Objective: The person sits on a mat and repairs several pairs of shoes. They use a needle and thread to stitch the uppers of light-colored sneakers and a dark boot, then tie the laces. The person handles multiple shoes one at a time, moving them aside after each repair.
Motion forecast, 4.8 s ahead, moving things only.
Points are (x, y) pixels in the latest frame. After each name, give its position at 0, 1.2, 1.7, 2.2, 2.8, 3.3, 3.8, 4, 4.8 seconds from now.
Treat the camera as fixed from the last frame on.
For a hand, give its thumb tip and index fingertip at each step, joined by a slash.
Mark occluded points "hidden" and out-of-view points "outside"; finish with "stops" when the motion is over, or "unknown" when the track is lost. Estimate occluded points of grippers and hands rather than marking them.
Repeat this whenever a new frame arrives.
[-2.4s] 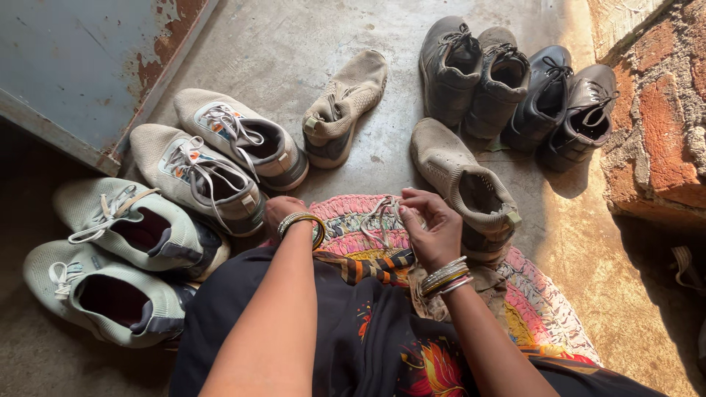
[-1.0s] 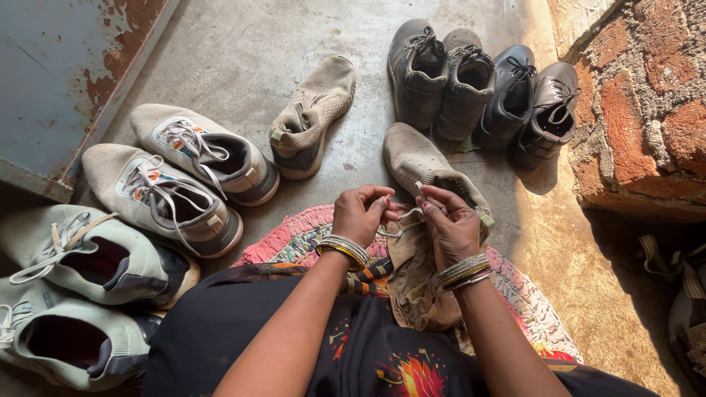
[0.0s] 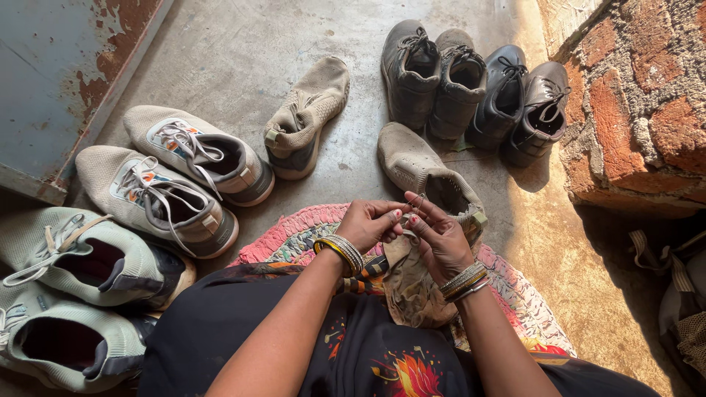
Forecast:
beige knit sneaker without laces: (428, 180) (428, 180) (428, 180) (419, 174) (410, 226) (428, 237) (420, 245) (420, 237) (419, 232)
beige shoelace: (403, 222) (415, 229) (402, 215) (395, 200) (420, 217) (393, 258) (379, 298) stops
left hand: (399, 212)/(409, 208) (403, 220)/(410, 216) (386, 194)/(386, 184) (392, 188)/(394, 191) (415, 217)/(410, 216) (402, 233)/(405, 231) (391, 250)/(386, 248) (391, 251)/(384, 251) (384, 247)/(380, 244)
right hand: (414, 222)/(410, 198) (422, 215)/(417, 206) (429, 205)/(433, 191) (436, 187)/(438, 194) (431, 227)/(430, 223) (455, 236)/(455, 232) (410, 254)/(412, 240) (413, 239)/(411, 230) (413, 230)/(411, 222)

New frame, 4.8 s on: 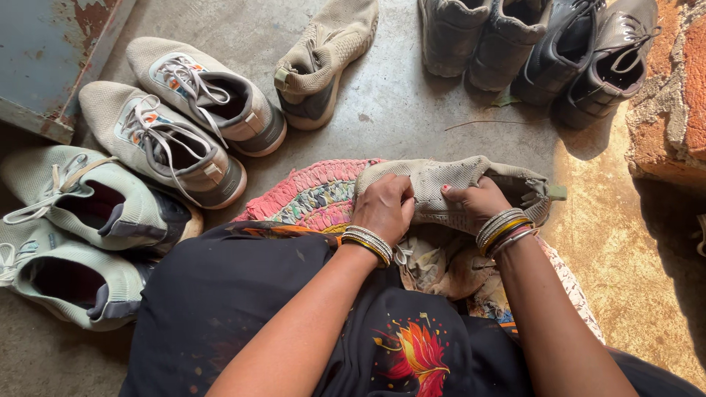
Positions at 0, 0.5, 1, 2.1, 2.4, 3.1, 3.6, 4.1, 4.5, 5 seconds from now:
beige shoelace: (400, 255) (400, 253) (397, 256) (397, 256) (398, 254) (404, 214) (405, 213) (407, 210) (414, 210) (397, 204)
left hand: (411, 199)/(406, 196) (410, 202)/(406, 198) (415, 208)/(410, 206) (409, 211)/(405, 210) (409, 212)/(409, 210) (405, 214)/(397, 212) (401, 213)/(396, 211) (404, 203)/(401, 202) (410, 202)/(404, 200) (397, 200)/(393, 198)
right hand: (443, 187)/(441, 179) (429, 202)/(429, 192) (431, 197)/(432, 187) (419, 213)/(438, 211) (421, 211)/(445, 213) (416, 208)/(436, 210) (416, 207)/(437, 207) (421, 211)/(427, 199) (429, 203)/(433, 197) (428, 203)/(442, 187)

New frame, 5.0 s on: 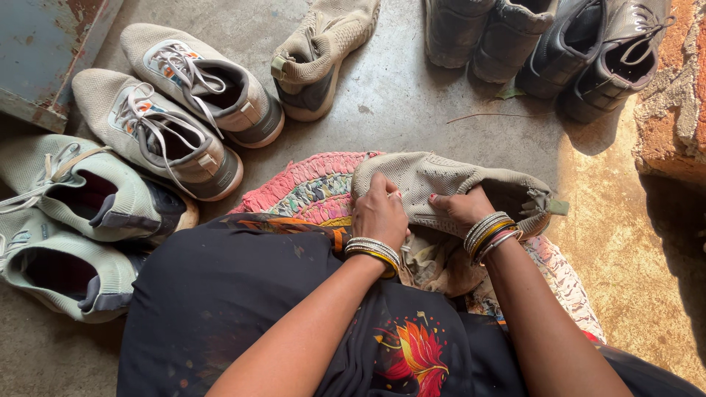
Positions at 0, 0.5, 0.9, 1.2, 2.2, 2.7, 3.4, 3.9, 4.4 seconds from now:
beige shoelace: (397, 198) (388, 221) (400, 239) (407, 235) (410, 248) (406, 246) (356, 195) (357, 198) (419, 186)
left hand: (397, 194)/(393, 192) (371, 177)/(359, 156) (395, 187)/(393, 184) (412, 186)/(413, 180) (420, 191)/(414, 189) (414, 193)/(412, 185) (418, 190)/(415, 181) (417, 188)/(415, 183) (411, 186)/(415, 180)
right hand: (429, 197)/(443, 181) (429, 193)/(442, 183) (431, 188)/(441, 180) (440, 182)/(448, 178) (423, 195)/(439, 209) (418, 186)/(416, 199) (422, 188)/(429, 199) stops

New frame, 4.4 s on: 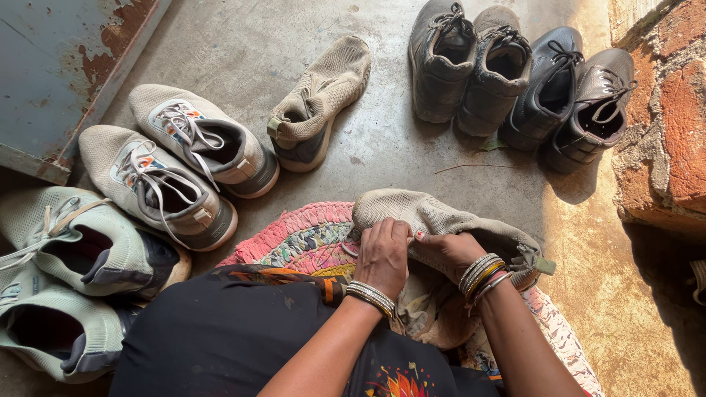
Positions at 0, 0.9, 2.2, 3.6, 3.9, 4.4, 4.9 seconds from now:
beige knit sneaker without laces: (446, 227) (445, 229) (435, 238) (439, 241) stops
beige shoelace: (410, 239) (350, 246) (346, 244) (345, 244) (343, 245) (347, 248) (349, 246)
left hand: (403, 239)/(407, 233) (397, 244)/(404, 241) (396, 248)/(396, 242) (395, 255)/(385, 243) (393, 253)/(389, 240) (402, 259)/(405, 237) (402, 254)/(400, 236)
right hand: (420, 237)/(422, 245) (418, 240)/(419, 248) (450, 256)/(456, 253) (442, 272)/(447, 264) stops

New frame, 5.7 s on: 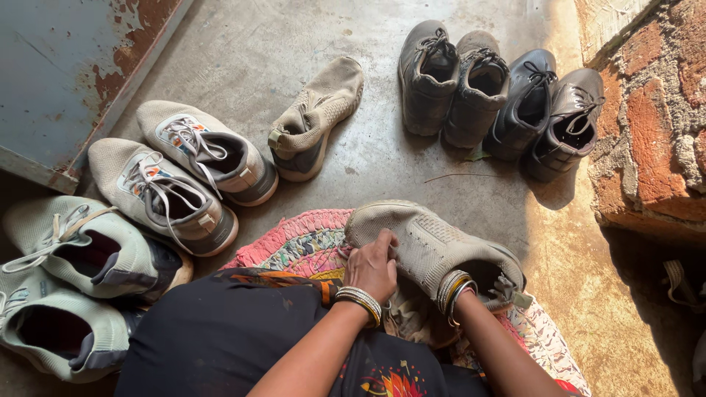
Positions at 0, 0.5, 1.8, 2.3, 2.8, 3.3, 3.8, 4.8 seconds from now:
beige shoelace: (343, 253) (343, 253) (345, 253) (343, 252) (349, 248) (348, 252) (392, 294) (407, 260)
left hand: (393, 262)/(393, 242) (391, 268)/(396, 241) (393, 261)/(391, 254) (394, 261)/(392, 257) (388, 263)/(399, 249) (384, 260)/(396, 254) (392, 246)/(389, 243) (407, 254)/(405, 243)
right hand: (433, 286)/(435, 272) (411, 260)/(413, 246) (435, 288)/(435, 275) (435, 285)/(437, 273) (435, 283)/(436, 272) (418, 265)/(421, 247) (433, 254)/(426, 248) (452, 229)/(432, 227)

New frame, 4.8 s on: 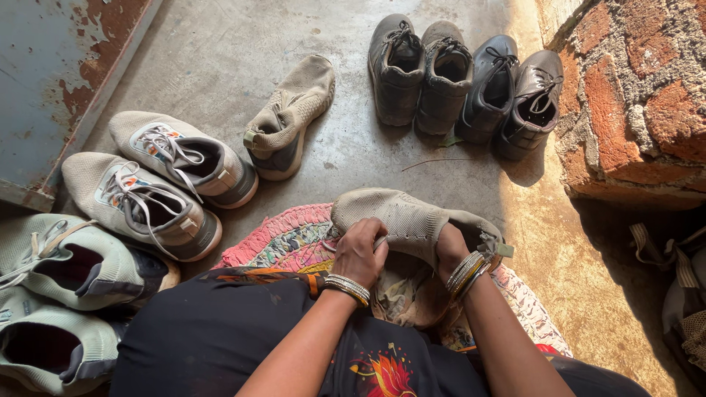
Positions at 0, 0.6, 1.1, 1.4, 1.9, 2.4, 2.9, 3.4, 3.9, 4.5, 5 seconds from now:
beige knit sneaker without laces: (416, 226) (415, 225) (417, 228) (415, 226) (415, 224) (416, 225) (415, 221) (415, 223) (417, 219) (424, 212) (425, 220)
beige shoelace: (378, 243) (375, 239) (371, 231) (379, 233) (342, 249) stops
thin twig: (429, 161) (429, 161) (429, 161) (429, 161) (429, 161) (429, 161) (429, 161) (429, 161) (429, 161) (443, 156) (432, 165)
left hand: (384, 241)/(381, 231) (381, 237)/(376, 227) (383, 231)/(377, 226) (399, 235)/(393, 231) (417, 243)/(419, 238) (410, 232)/(407, 228) (423, 246)/(418, 247) (422, 239)/(414, 242) (423, 231)/(422, 232) (403, 171)/(404, 165) (432, 197)/(432, 200)
right hand: (426, 213)/(408, 214) (390, 236)/(390, 229) (418, 233)/(415, 224) (427, 236)/(419, 226) (439, 242)/(434, 232) (442, 238)/(439, 233) (440, 240)/(439, 234) (433, 244)/(435, 240) (447, 230)/(446, 227) (454, 215)/(450, 210) (448, 221)/(446, 215)

